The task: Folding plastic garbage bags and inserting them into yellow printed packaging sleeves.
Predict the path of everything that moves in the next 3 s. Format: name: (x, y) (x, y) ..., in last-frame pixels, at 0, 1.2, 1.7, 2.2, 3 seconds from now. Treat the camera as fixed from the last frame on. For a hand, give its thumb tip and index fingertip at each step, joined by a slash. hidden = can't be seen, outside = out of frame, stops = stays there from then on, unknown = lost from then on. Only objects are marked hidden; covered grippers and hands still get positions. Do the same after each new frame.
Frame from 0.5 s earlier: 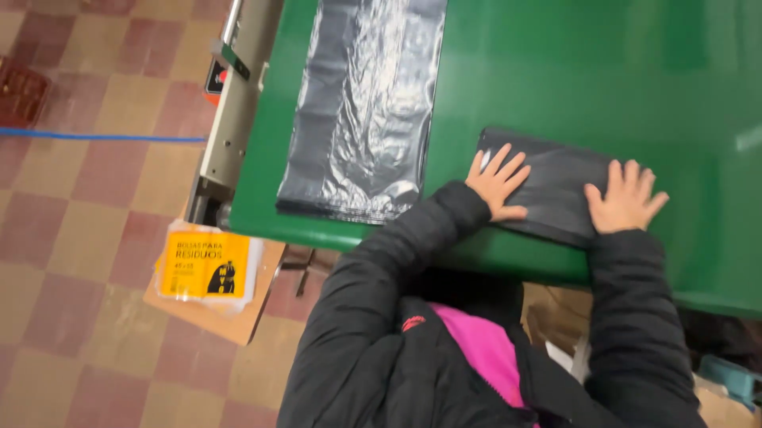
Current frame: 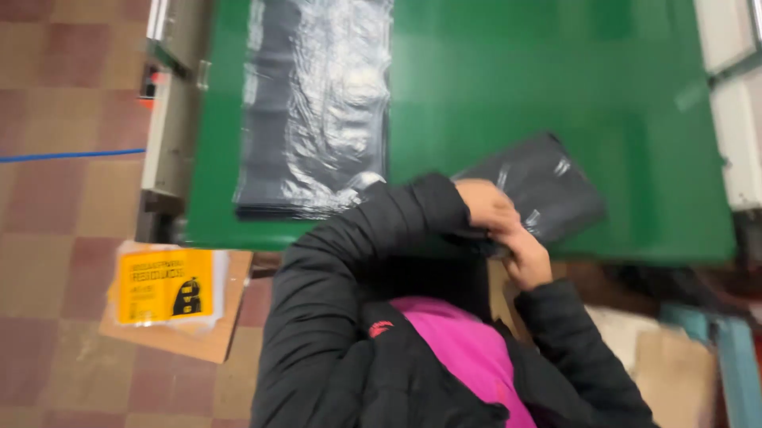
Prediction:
folded black garbage bag bundle: (536, 193) (542, 173) stops
long glossy black garbage bag stack: (316, 101) (316, 101) (314, 141) (366, 125) (355, 127)
left hand: (504, 223)/(503, 216) (361, 223)/(336, 174) (336, 208)/(337, 197) (307, 119)/(297, 113) (306, 125)/(299, 125)
right hand: (501, 242)/(499, 222) (401, 171)/(392, 152) (381, 181)/(367, 175) (432, 137)/(432, 128) (402, 77)/(401, 69)

